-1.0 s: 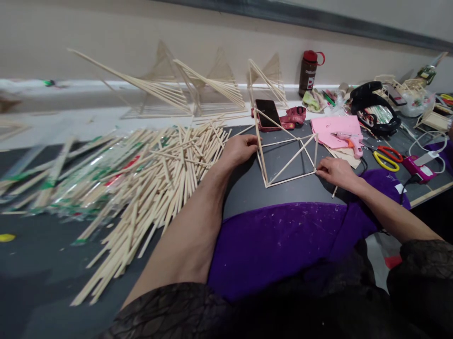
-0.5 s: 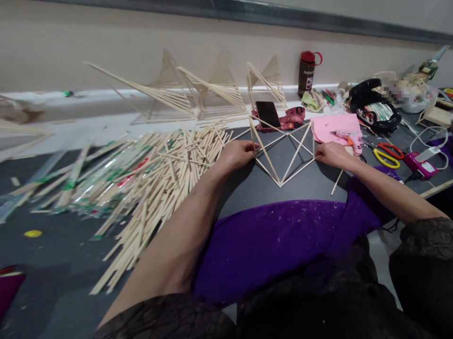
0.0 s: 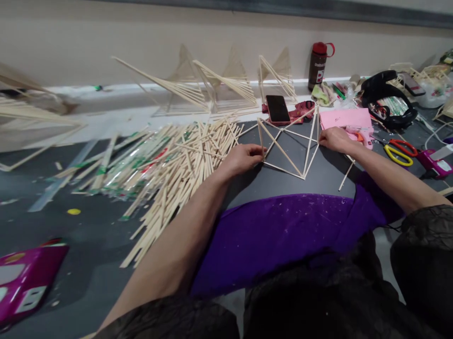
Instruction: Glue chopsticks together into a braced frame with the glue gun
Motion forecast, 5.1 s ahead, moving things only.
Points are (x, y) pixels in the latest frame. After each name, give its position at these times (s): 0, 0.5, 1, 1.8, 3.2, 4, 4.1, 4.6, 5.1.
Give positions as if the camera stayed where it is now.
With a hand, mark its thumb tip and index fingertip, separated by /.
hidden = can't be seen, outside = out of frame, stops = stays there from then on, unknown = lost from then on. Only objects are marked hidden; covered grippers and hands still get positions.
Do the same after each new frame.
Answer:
pink glue gun: (362, 135) (362, 135) (362, 135) (362, 135) (362, 135) (362, 135) (362, 135) (368, 122) (363, 164)
left hand: (263, 160)/(268, 157) (272, 173)/(273, 175) (276, 175)/(278, 176) (268, 169)/(272, 164) (276, 172)/(276, 173) (277, 171)/(275, 172) (277, 171)/(275, 172) (278, 171)/(277, 174) (281, 170)/(281, 170)
right hand: (322, 141)/(320, 141) (314, 135)/(311, 136) (310, 132)/(307, 134) (310, 170)/(313, 176) (297, 169)/(294, 171) unknown

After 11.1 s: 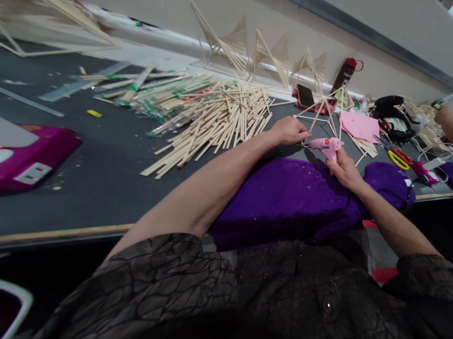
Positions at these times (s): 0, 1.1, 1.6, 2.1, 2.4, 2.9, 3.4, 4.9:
pink glue gun: (328, 146) (364, 142) (409, 128) (370, 140) stops
left hand: (307, 135)/(304, 140) (304, 136)/(300, 143) (302, 137)/(297, 142) (302, 136)/(297, 142) (303, 136)/(298, 143) (301, 137)/(300, 141) (300, 138)/(302, 140) (300, 144)/(297, 146)
right hand: (326, 162)/(325, 151) (369, 146)/(356, 145) (401, 128)/(402, 136) (370, 142)/(368, 144) (369, 141)/(368, 141) (315, 149)/(311, 149) (310, 147)/(308, 147) (307, 143)/(306, 148)

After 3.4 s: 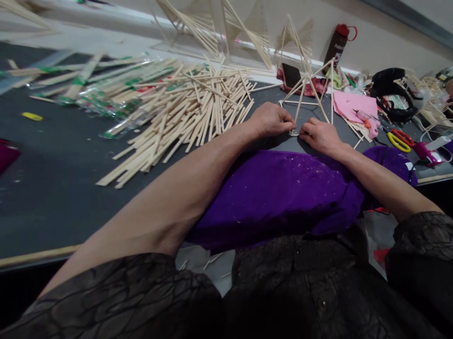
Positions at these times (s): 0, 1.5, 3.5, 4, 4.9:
braced wooden chopstick frame: (308, 100) (308, 103) (302, 108) (302, 108) (306, 110)
right hand: (302, 135)/(300, 135) (298, 131)/(297, 136) (332, 135)/(324, 135) stops

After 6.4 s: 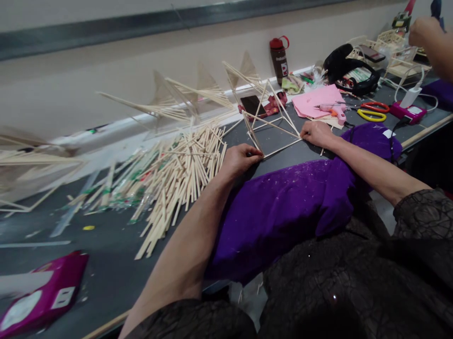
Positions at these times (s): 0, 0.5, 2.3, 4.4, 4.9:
braced wooden chopstick frame: (271, 125) (271, 126) (263, 120) (260, 126) (263, 127)

